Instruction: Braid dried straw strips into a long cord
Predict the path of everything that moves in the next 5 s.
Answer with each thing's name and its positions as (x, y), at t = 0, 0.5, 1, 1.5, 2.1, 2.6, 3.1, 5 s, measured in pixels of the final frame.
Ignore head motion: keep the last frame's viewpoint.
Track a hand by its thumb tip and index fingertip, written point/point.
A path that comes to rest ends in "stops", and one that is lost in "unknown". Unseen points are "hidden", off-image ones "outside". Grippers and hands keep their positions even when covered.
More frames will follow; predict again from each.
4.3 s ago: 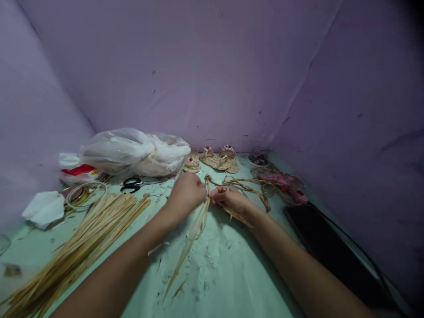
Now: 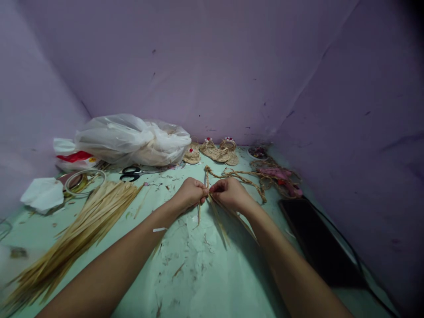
left hand: (208, 191)/(207, 198) (209, 191)/(207, 198) (211, 191)/(206, 199) (210, 192)/(206, 199) (211, 194)/(206, 199) (206, 194)/(204, 199) (209, 190)/(208, 196) (205, 184)/(203, 189)

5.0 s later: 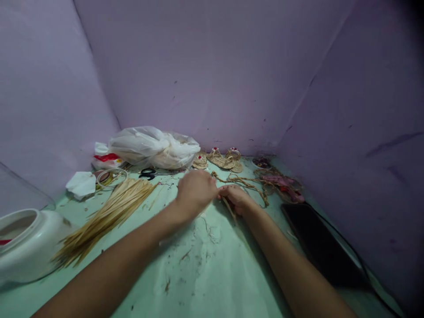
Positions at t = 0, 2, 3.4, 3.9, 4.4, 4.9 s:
left hand: (211, 181)/(209, 186) (214, 194)/(212, 195) (212, 219)/(211, 219) (214, 196)/(217, 199) (214, 201)/(212, 200) (211, 199)/(208, 197)

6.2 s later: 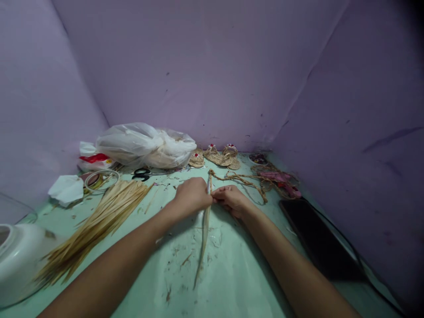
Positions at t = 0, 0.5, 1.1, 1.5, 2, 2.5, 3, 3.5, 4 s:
left hand: (207, 200)/(205, 201) (205, 198)/(202, 201) (214, 201)/(212, 202) (212, 197)/(214, 200) (210, 199)/(209, 201) (208, 201)/(208, 202) (208, 199)/(205, 200) (204, 201)/(201, 204) unknown
right hand: (212, 196)/(213, 199) (210, 196)/(210, 198) (213, 198)/(212, 197) (209, 198)/(210, 199) (218, 202)/(216, 200) (208, 214)/(206, 213) (212, 196)/(212, 196) (209, 199)/(210, 199) (214, 202)/(211, 200)

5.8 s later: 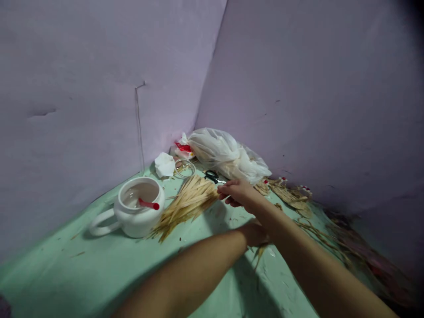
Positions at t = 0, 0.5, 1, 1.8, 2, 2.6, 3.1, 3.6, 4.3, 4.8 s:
dried straw strip: hidden (195, 205) (277, 177) (313, 279) (315, 282) (313, 273) (312, 275) (309, 282) (326, 284) (260, 237)
right hand: (217, 189)/(220, 193) (207, 181)/(211, 183) (282, 162)/(282, 164) (298, 243)/(292, 244) (298, 243)/(291, 242) (305, 243)/(293, 240) (307, 242)/(296, 239) (297, 243)/(289, 241) (297, 240)/(299, 246) (290, 237)/(299, 238)

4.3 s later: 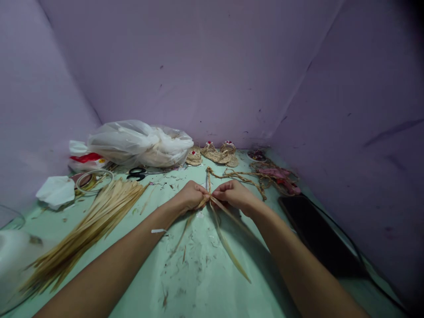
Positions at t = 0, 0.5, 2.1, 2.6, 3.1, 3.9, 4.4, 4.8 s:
dried straw strip: (235, 220) (185, 212) (188, 221) hidden hidden hidden hidden hidden
right hand: (212, 197)/(213, 202) (209, 197)/(215, 194) (209, 198)/(212, 199) (210, 199)/(214, 199) (209, 198)/(214, 199) (205, 203)/(211, 204) (216, 203)/(214, 204) (214, 213)/(212, 213)

